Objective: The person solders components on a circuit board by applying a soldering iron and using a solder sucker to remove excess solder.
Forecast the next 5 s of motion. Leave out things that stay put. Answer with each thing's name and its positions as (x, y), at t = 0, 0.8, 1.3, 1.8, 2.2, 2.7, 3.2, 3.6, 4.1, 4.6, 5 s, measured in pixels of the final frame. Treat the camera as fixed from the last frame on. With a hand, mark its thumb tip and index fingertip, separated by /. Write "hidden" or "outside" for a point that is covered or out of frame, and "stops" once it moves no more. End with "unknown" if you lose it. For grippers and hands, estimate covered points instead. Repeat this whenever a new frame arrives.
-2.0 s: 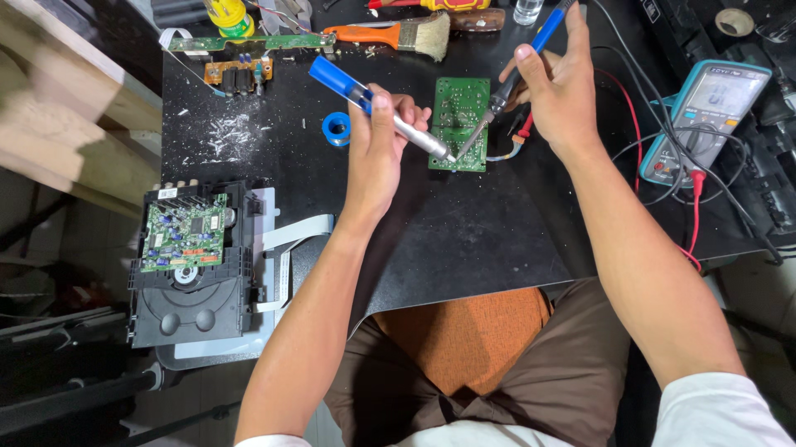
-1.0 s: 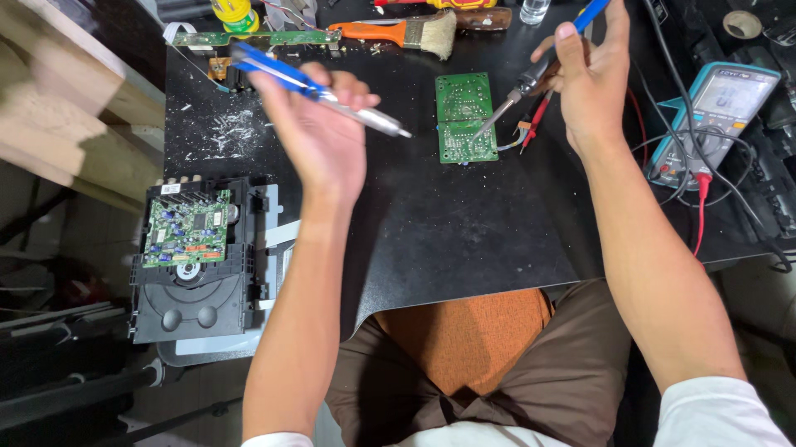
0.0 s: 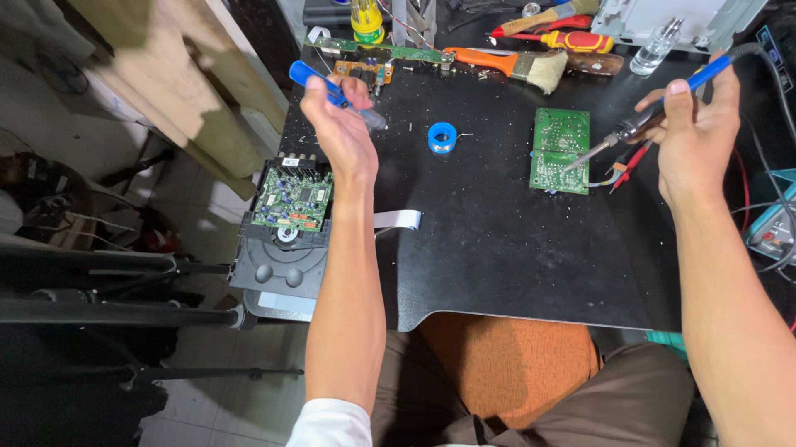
blue and silver solder sucker: (338, 98) (522, 156) (518, 170) (501, 162) (501, 132) (469, 102) (478, 117) (477, 117) (465, 110) (481, 145) (482, 152)
blue-handled soldering iron: (650, 113) (668, 107) (689, 107) (675, 117) (650, 128) (641, 126) (642, 126) (639, 128) (643, 126) (635, 130) (634, 130)
green rectangular circuit board: (560, 150) (560, 150) (561, 157) (524, 165) stops
left hand: (305, 82)/(341, 91) (546, 161)/(529, 144) (546, 188)/(543, 151) (545, 184)/(509, 155) (541, 132)/(513, 121) (458, 93)/(468, 76) (474, 105)/(470, 88) (471, 105)/(468, 84) (446, 89)/(461, 74) (515, 165)/(490, 138) (513, 173)/(492, 145)
right hand: (676, 91)/(711, 60) (709, 81)/(717, 62) (737, 79)/(746, 59) (717, 92)/(726, 72) (679, 103)/(691, 84) (666, 100)/(688, 78) (664, 100)/(686, 78) (661, 101)/(682, 81) (670, 101)/(691, 81) (662, 103)/(682, 82) (657, 104)/(678, 84)

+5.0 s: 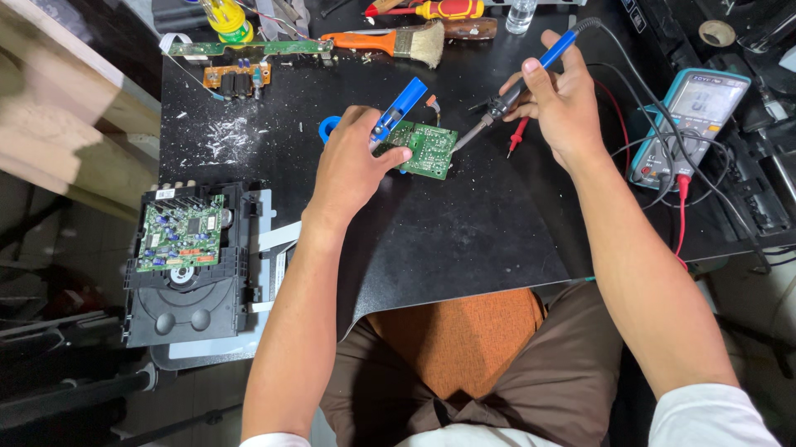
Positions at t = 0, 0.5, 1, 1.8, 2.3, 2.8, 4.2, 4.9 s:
blue and silver solder sucker: (373, 139) (374, 138) (337, 95) (368, 111) (375, 123) (378, 140) (396, 148) (323, 122)
left hand: (409, 155)/(382, 130) (410, 154)/(384, 127) (336, 80)/(354, 65) (364, 103)/(360, 88) (379, 116)/(370, 102) (382, 133)/(373, 124) (420, 146)/(406, 139) (311, 117)/(322, 97)
right hand: (529, 60)/(548, 35) (528, 61)/(547, 40) (530, 58)/(549, 36) (525, 59)/(545, 38) (525, 62)/(545, 39) (522, 63)/(544, 41) (519, 66)/(533, 46) (531, 61)/(544, 43)

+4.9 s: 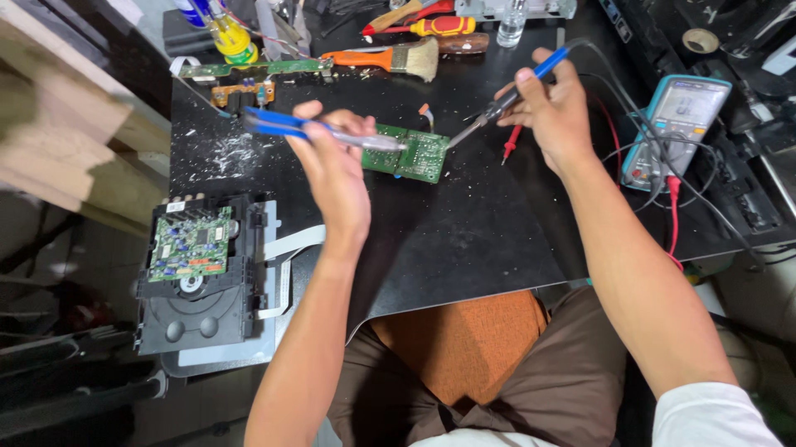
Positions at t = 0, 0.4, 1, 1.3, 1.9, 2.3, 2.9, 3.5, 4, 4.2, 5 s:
blue and silver solder sucker: (326, 133) (249, 134) (203, 138) (212, 139) (220, 139) (352, 148) (389, 188) (374, 190) stops
blue-handled soldering iron: (510, 97) (511, 93) (516, 92) (515, 93) (517, 93) (531, 65) (504, 100) (484, 80) (498, 41) (464, 39) (482, 52)
green rectangular circuit board: (404, 151) (404, 151) (404, 151) (404, 151) (404, 151) (404, 151) (404, 151) (412, 152) (418, 134) (414, 129) (422, 130)
left hand: (314, 128)/(325, 110) (173, 142)/(261, 136) (176, 128)/(235, 125) (190, 125)/(242, 126) (218, 120)/(247, 122) (363, 126)/(360, 108) (393, 160)/(338, 124) (413, 192)/(429, 123) (414, 107)/(434, 101) (402, 102)/(435, 106) (422, 113)/(437, 106)
right hand: (523, 72)/(536, 55) (527, 69)/(539, 50) (529, 67)/(544, 48) (529, 69)/(544, 50) (531, 67)/(546, 47) (566, 55)/(544, 56) (472, 127)/(487, 91) (457, 142)/(473, 94) (446, 102)/(488, 56) (428, 91)/(462, 49) (443, 90)/(474, 60)

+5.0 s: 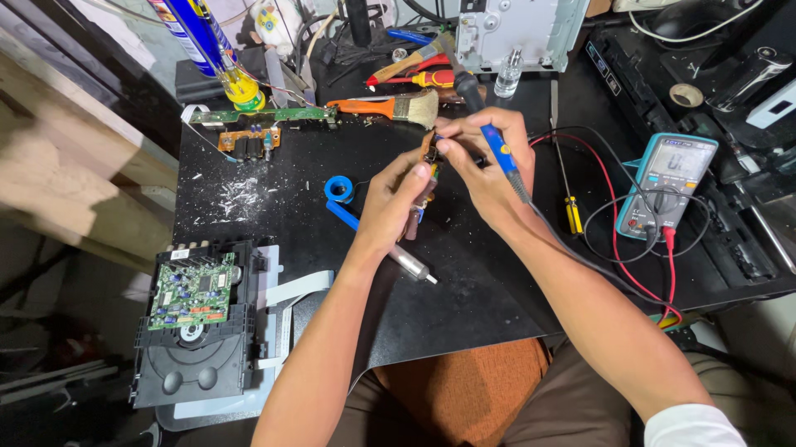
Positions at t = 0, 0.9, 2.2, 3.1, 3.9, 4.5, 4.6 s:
blue-handled soldering iron: (480, 114) (473, 124) (487, 121) (491, 111) (482, 114) (500, 99) (507, 97)
green rectangular circuit board: (423, 181) (420, 164) (428, 162) (423, 185) (443, 201) (442, 186) (441, 182)
left hand: (423, 167)/(437, 158) (439, 179)/(419, 141) (453, 192)/(403, 132) (368, 144)/(387, 112) (374, 149)/(433, 159) (392, 159)/(417, 149) (393, 160)/(415, 148)
right hand: (443, 146)/(472, 121) (447, 154)/(470, 139) (459, 149)/(486, 128) (464, 140)/(493, 117) (459, 142)/(483, 119) (514, 110)/(501, 79) (520, 107)/(508, 74)

